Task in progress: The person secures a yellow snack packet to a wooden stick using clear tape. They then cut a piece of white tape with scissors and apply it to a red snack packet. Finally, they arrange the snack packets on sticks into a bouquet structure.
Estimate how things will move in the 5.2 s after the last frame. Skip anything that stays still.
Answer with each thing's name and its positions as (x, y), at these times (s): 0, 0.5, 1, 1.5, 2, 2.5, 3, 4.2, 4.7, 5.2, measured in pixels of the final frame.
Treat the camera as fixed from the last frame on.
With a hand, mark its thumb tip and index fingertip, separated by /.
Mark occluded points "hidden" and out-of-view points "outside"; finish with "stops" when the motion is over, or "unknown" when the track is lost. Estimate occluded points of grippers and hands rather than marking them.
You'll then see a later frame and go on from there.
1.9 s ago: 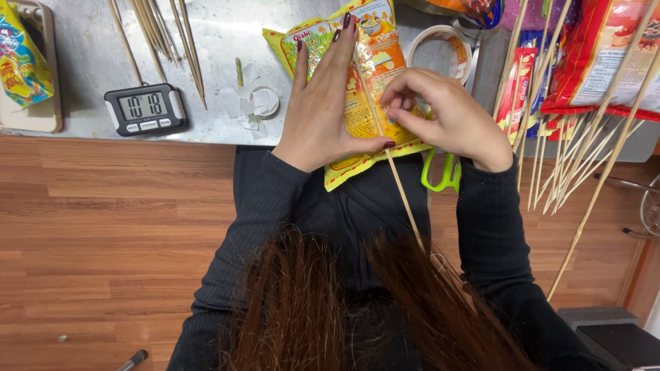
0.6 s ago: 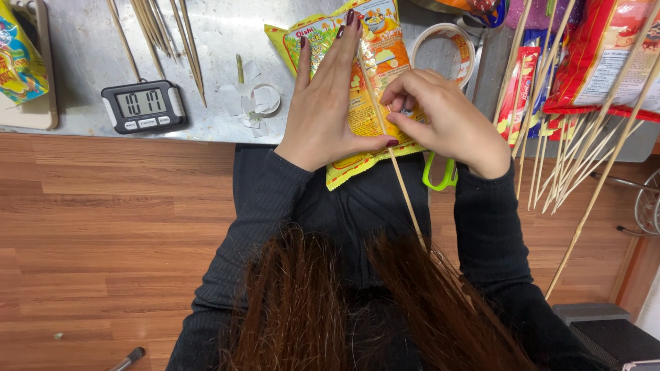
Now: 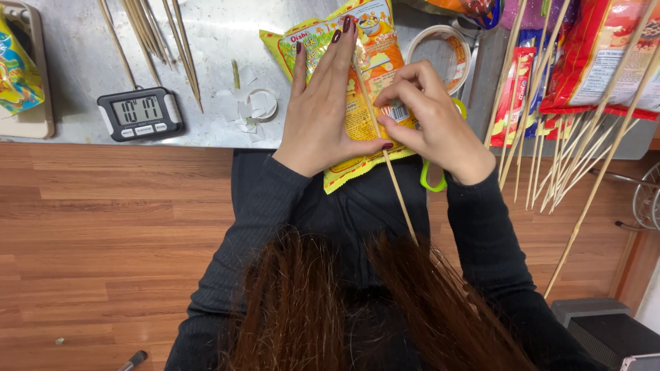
left hand: (394, 140)/(350, 34) (392, 142)/(352, 36) (397, 144)/(351, 37) (395, 141)/(351, 40) (396, 142)/(351, 40) (399, 143)/(353, 41) (396, 144)/(353, 37) (394, 148)/(383, 57) (393, 147)/(386, 60) (394, 154)/(364, 48)
right hand: (379, 117)/(380, 103) (375, 104)/(373, 81) (384, 92)/(399, 82) (384, 110)/(404, 88) (379, 116)/(403, 88) (384, 130)/(409, 93) (391, 111)/(411, 89) (412, 91)/(419, 64) (385, 75)/(387, 73) (378, 123)/(378, 121)

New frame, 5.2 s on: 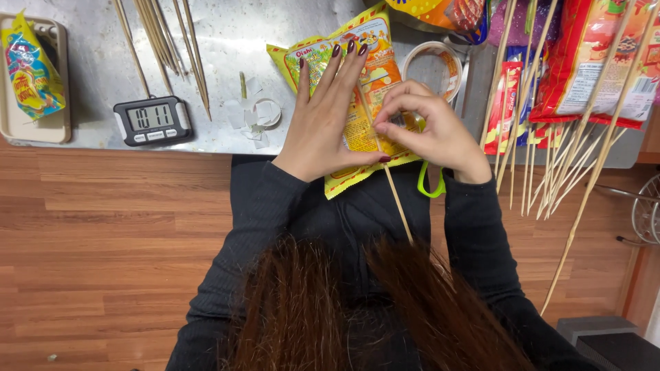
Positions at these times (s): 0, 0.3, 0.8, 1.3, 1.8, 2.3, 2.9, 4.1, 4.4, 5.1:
left hand: (392, 158)/(363, 58) (388, 151)/(381, 77) (371, 142)/(365, 141) (378, 141)/(366, 147) (378, 142)/(367, 143) (374, 140)/(367, 144) (374, 141)/(366, 145) (376, 149)/(375, 145) (374, 148)/(375, 145) (371, 149)/(373, 129)
right hand: (376, 128)/(376, 126) (373, 129)/(372, 124) (374, 128)/(374, 125) (370, 127)/(372, 124) (369, 126)/(371, 123) (368, 126)/(370, 121) (368, 126)/(369, 121) (366, 124)/(369, 122) (366, 124)/(368, 121) (375, 115)/(371, 98)

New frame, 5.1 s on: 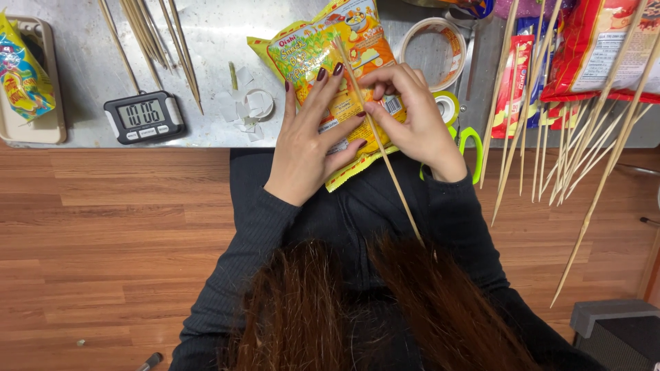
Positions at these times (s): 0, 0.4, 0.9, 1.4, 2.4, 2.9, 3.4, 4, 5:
yellow snack packet with wooden stick: (339, 91) (338, 90) (339, 88) (339, 86) (333, 81) (329, 74) (333, 77) (334, 74) (365, 46)
left hand: (365, 139)/(366, 117) (364, 136)/(359, 109) (393, 131)/(354, 50) (383, 127)/(348, 49) (376, 131)/(339, 47) (372, 138)/(338, 47) (370, 145)/(341, 49) (349, 122)/(341, 46) (336, 94)/(255, 27)
right hand: (367, 103)/(362, 85) (372, 96)/(363, 80) (381, 120)/(365, 112) (351, 139)/(358, 106) (342, 141)/(340, 112) (337, 141)/(343, 108) (341, 149)/(353, 119) (374, 123)/(381, 100) (405, 88)/(424, 18)

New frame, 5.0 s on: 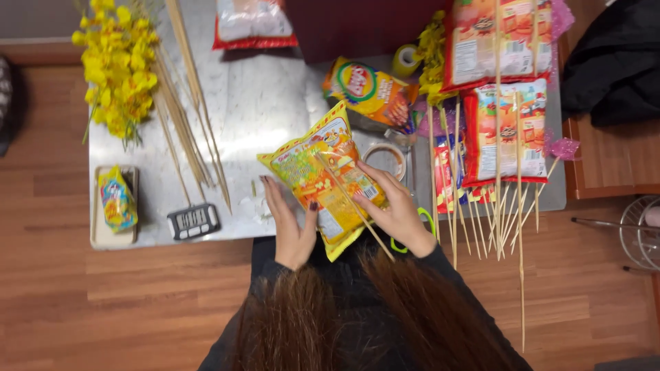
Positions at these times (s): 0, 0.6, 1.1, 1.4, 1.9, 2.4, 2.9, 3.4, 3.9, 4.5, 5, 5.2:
yellow snack packet with wooden stick: (328, 178) (389, 164) (534, 109) (604, 130) (584, 131) (594, 128) (592, 120) (566, 6) outside outside outside outside
left hand: (315, 204)/(268, 173) (407, 196)/(362, 142) (567, 137)/(547, 63) (577, 152)/(603, 126) (537, 162)/(541, 158) (553, 165)/(549, 153) (556, 148)/(555, 140) (561, 59)/(563, 28) (488, 43)/outside (489, 49)/outside (489, 37)/outside (448, 59)/(455, 51)
right hand: (353, 198)/(356, 164) (443, 178)/(449, 144) (607, 111)/(609, 97) outside (643, 132)/(647, 121) (658, 127)/(657, 116) outside/(659, 107) outside outside outside outside (463, 15)/(464, 25)

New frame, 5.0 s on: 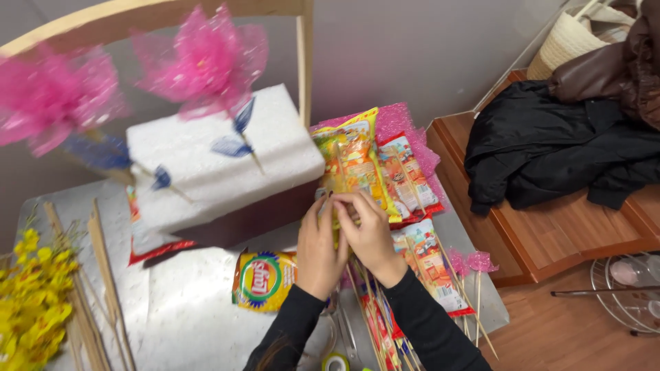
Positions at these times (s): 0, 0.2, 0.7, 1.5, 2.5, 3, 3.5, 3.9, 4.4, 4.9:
red Oishi snack packet: (150, 232) (150, 232) (150, 232) (150, 232) (137, 213) (154, 267) (180, 324) (216, 356) outside outside
left hand: (344, 228)/(334, 198) (314, 257)/(318, 248) (207, 358)/(213, 344) outside/(130, 357) (148, 269)/(132, 232) (178, 319)/(155, 284) outside/(183, 344) outside outside outside
right hand: (336, 204)/(331, 198) (306, 231)/(312, 235) (195, 351)/(218, 370) (125, 364)/(138, 367) (153, 261)/(132, 219) (169, 316)/(137, 277) outside/(172, 342) outside outside outside

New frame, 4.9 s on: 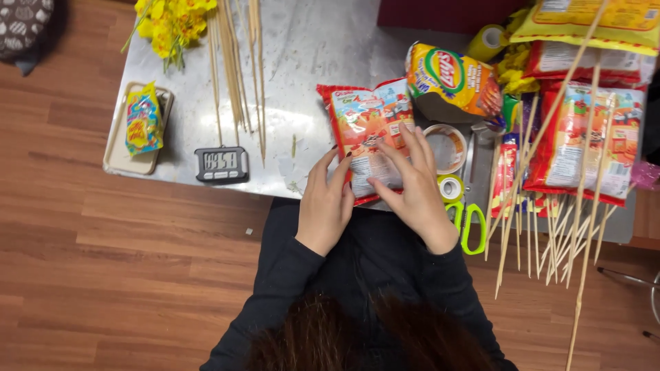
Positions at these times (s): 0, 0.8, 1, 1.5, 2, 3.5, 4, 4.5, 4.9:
white tape roll: (442, 148) (442, 148) (442, 148) (442, 148) (442, 148) (446, 146) (487, 136) (478, 145) (462, 148)
curled white tape backing scraps: (305, 172) (301, 176) (298, 174) (291, 169) (289, 166) (306, 162) stops
left hand: (343, 186)/(349, 158) (299, 202)/(287, 175) (297, 194)/(285, 170) (289, 183)/(279, 156) (286, 181)/(276, 155) (451, 167)/(449, 167) (482, 155)/(488, 141) (481, 174)/(495, 135) (464, 178)/(478, 139)
right hand: (370, 182)/(376, 144) (316, 199)/(298, 168) (309, 187)/(292, 158) (312, 182)/(298, 150) (304, 174)/(295, 147) (450, 204)/(464, 186) (469, 188)/(480, 174) (490, 167)/(506, 155) (478, 169)/(496, 159)

